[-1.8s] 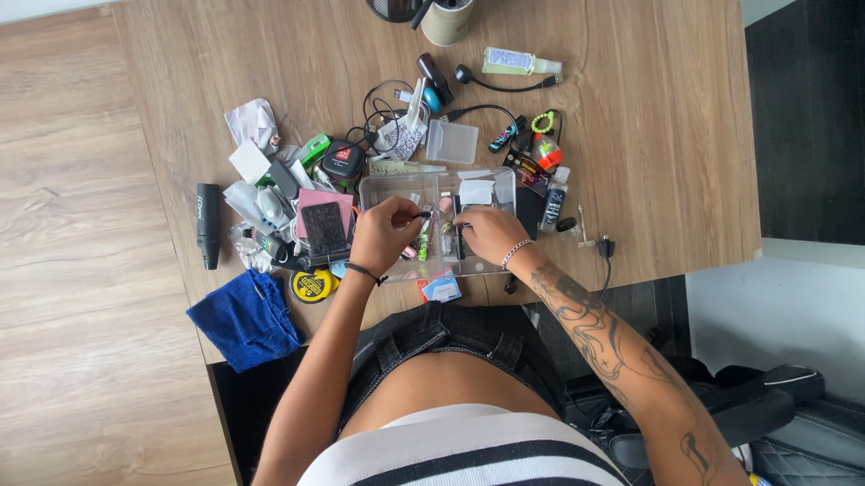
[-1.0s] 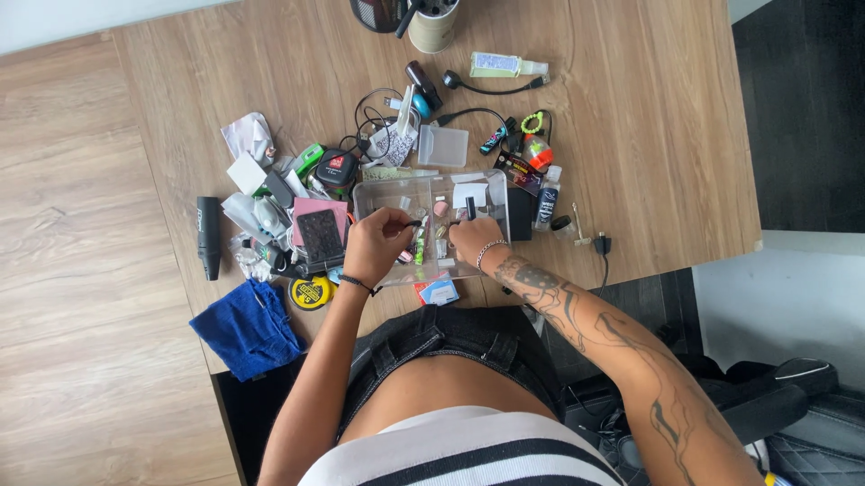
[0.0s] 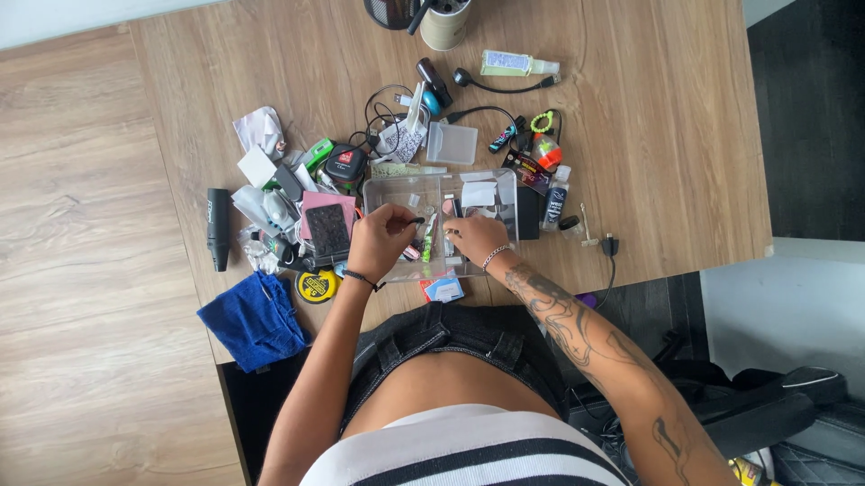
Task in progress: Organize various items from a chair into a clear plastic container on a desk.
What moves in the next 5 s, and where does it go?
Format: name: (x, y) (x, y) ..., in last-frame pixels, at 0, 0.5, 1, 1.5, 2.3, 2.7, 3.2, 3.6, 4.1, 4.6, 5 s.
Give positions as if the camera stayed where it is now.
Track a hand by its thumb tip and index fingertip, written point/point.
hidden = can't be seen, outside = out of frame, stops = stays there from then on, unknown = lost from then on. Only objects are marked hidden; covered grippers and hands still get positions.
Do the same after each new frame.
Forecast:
clear plastic divided container: (441, 225) (441, 225) (441, 225) (441, 225) (441, 225) (441, 225) (441, 225) (441, 225) (422, 234) stops
black cosmetic tube: (458, 213) (475, 221) (475, 221) (442, 220) (445, 220) (445, 222) (450, 233) (453, 242) (457, 253) stops
small black clip: (418, 221) (348, 219) hidden hidden hidden hidden hidden hidden hidden hidden hidden
silver nail clipper: (449, 242) (380, 219) (307, 225) hidden hidden hidden hidden hidden hidden hidden hidden
left hand: (412, 228)/(409, 219) (345, 220)/(344, 221) (292, 238)/(296, 210) (333, 229)/(339, 211) (339, 232)/(342, 213) (352, 233)/(359, 216) (339, 243)/(341, 225) (318, 247)/(320, 225) (456, 233)/(471, 227) (453, 266)/(450, 270) (454, 237)/(453, 214)
right hand: (448, 235)/(448, 230) (386, 214)/(389, 231) (352, 229)/(337, 213) (446, 249)/(443, 242) (439, 263)/(448, 257) (453, 238)/(454, 245) (420, 248)/(425, 238) (430, 240)/(423, 220) (501, 264)/(506, 247) (494, 263)/(498, 245) (491, 263)/(496, 244)

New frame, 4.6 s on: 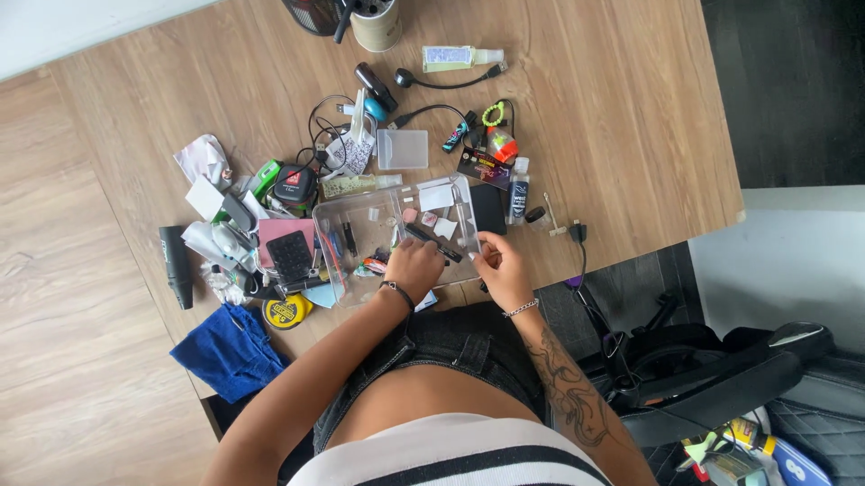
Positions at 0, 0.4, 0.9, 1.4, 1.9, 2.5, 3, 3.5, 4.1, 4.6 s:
clear plastic divided container: (397, 240) (398, 241) (398, 246) (400, 245) (400, 249) (398, 250) (384, 250) (380, 260) stops
white paper slip: (435, 197) (431, 198) (449, 235) (438, 225) (428, 224) (428, 224) (428, 224) (419, 232) (426, 229) (424, 261)
thin metal tweezers: hidden hidden hidden hidden hidden (438, 241) (381, 242) (346, 268) (330, 272) (325, 273)
left hand: (433, 264)/(431, 268) (430, 235)/(426, 211) (447, 272)/(451, 262) (427, 231)/(431, 230) (456, 253)/(453, 247) (438, 249)/(438, 245) (379, 247)/(382, 239) (345, 271)/(347, 262) (328, 274)/(330, 265) (326, 279)/(326, 269)
right hand: (473, 257)/(475, 237) (469, 258)/(473, 237) (470, 260)/(473, 238) (470, 261)/(474, 237) (470, 262)/(473, 237) (468, 263)/(471, 237) (471, 240)/(474, 224) (431, 233)/(429, 226) (434, 232)/(439, 224) (436, 259)/(440, 257)

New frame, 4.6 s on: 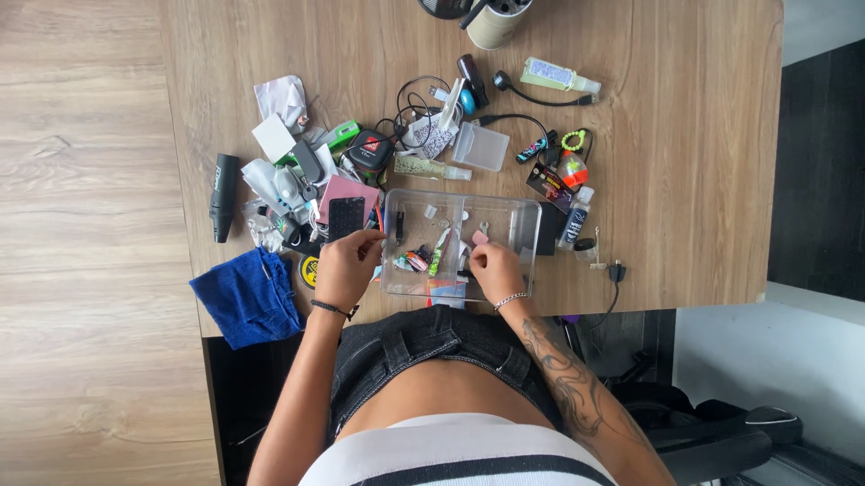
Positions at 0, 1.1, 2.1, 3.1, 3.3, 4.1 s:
thin metal tweezers: (380, 239) (383, 242) (350, 215) hidden hidden hidden
left hand: (379, 245)/(381, 235) (381, 247)/(383, 238) (330, 223)/(344, 207) (349, 235)/(343, 213) (344, 237)/(341, 216) (384, 233)/(381, 203)
right hand: (475, 254)/(478, 253) (480, 249)/(486, 247) (496, 250)/(493, 232) (414, 229)/(413, 228) (416, 223)/(419, 225) (517, 261)/(522, 240)

